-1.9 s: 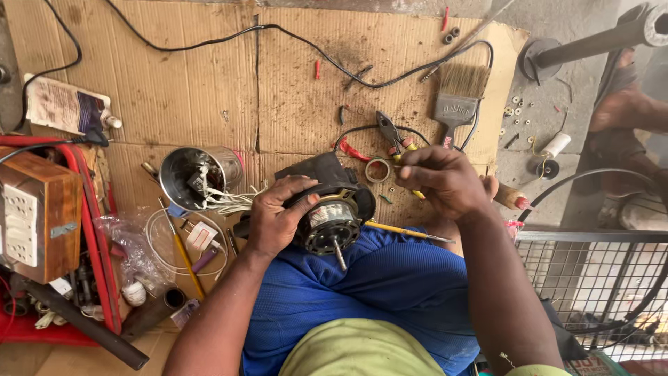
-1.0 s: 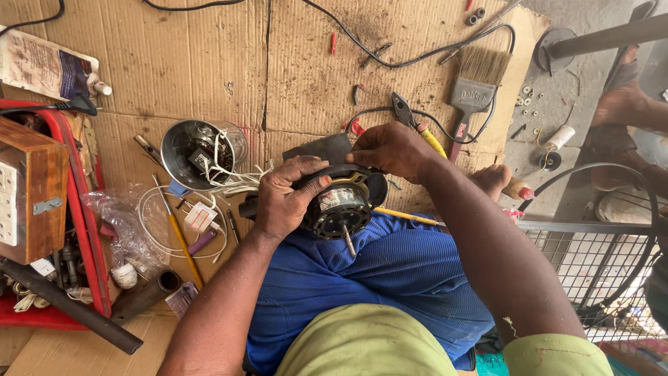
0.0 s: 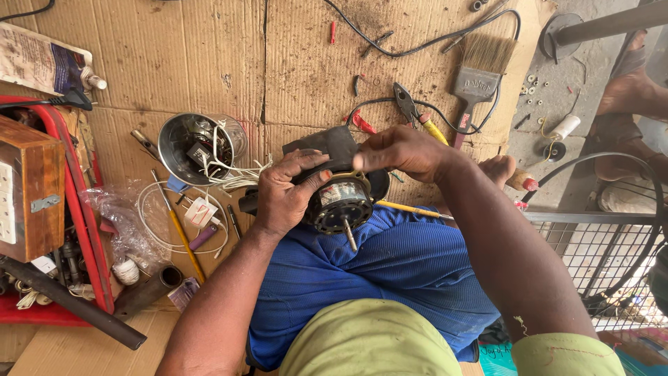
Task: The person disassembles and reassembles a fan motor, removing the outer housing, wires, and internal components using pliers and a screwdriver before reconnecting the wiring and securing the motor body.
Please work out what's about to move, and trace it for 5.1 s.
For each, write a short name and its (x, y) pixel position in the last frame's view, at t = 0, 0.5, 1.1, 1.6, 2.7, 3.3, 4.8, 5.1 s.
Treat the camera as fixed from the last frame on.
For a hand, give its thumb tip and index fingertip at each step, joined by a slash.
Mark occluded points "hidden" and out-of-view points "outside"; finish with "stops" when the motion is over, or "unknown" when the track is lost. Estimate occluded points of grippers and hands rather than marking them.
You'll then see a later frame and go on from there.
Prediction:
black fan motor with housing and wires: (335, 192) (347, 190) (353, 180) (369, 162) (344, 191) (354, 186) (359, 185) (353, 191)
left hand: (329, 175)/(328, 159) (361, 171)/(369, 141) (367, 159)/(365, 141) (377, 149)/(370, 137) (380, 149)/(368, 143) (379, 148)/(369, 142) (396, 141)/(382, 136) (395, 144)/(383, 142)
right hand: (354, 159)/(354, 162) (380, 147)/(376, 147) (551, 119)/(554, 112) (524, 103)/(529, 108) (379, 172)/(381, 163) (521, 143)/(520, 136) (402, 173)/(404, 160) (386, 169)/(390, 157)

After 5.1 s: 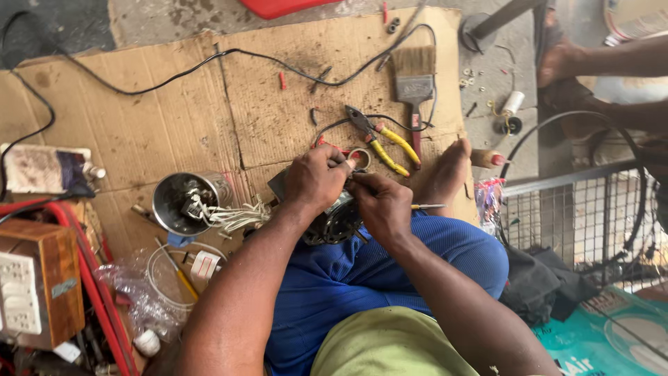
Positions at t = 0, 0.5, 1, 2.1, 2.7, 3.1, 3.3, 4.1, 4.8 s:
black fan motor with housing and wires: (332, 212) (327, 214) (333, 212) (314, 183) (306, 172) (309, 169) (309, 171) (296, 165) (296, 169)
left hand: (353, 161)/(344, 163) (351, 163)/(342, 166) (350, 165)/(341, 166) (302, 135)/(300, 136) (284, 127)/(281, 126) (283, 128)/(280, 128) (284, 128)/(280, 127) (305, 222)/(320, 224) (307, 215)/(302, 204)
right hand: (354, 185)/(354, 174) (352, 179)/(355, 180) (362, 175)/(358, 176) (414, 172)/(408, 171) (328, 218)/(322, 217) (327, 217)/(322, 210) (338, 216)/(331, 212) (317, 198)/(320, 194) (398, 196)/(398, 186)

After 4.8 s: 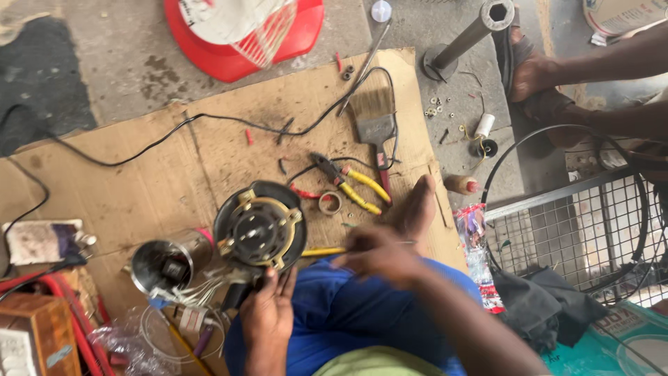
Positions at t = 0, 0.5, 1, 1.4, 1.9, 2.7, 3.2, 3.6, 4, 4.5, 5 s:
black fan motor with housing and wires: (259, 229) (250, 240) (251, 246) (262, 236) (259, 235) (259, 235) (266, 231) (262, 231) stops
right hand: (350, 252)/(351, 241) (456, 127)/(458, 123) (450, 133)/(454, 130) (455, 121)/(458, 118) (378, 199)/(367, 194) (285, 267)/(285, 262) (349, 214)/(350, 209) (334, 221)/(335, 213) (287, 273)/(282, 264) (281, 274)/(285, 262) (289, 284)/(290, 268)

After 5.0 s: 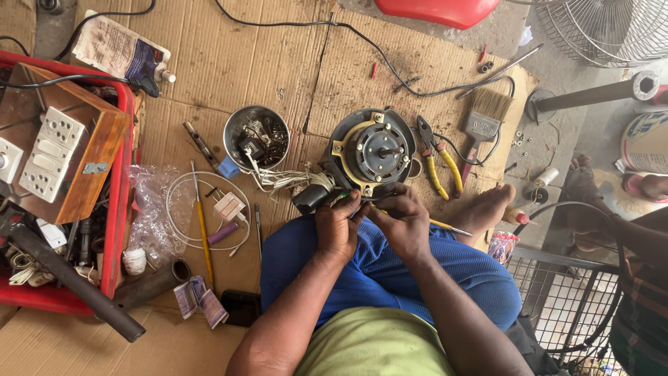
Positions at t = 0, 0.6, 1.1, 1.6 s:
right hand: (367, 213)/(376, 199) (366, 211)/(377, 199) (369, 198)/(376, 192) (370, 205)/(378, 193)

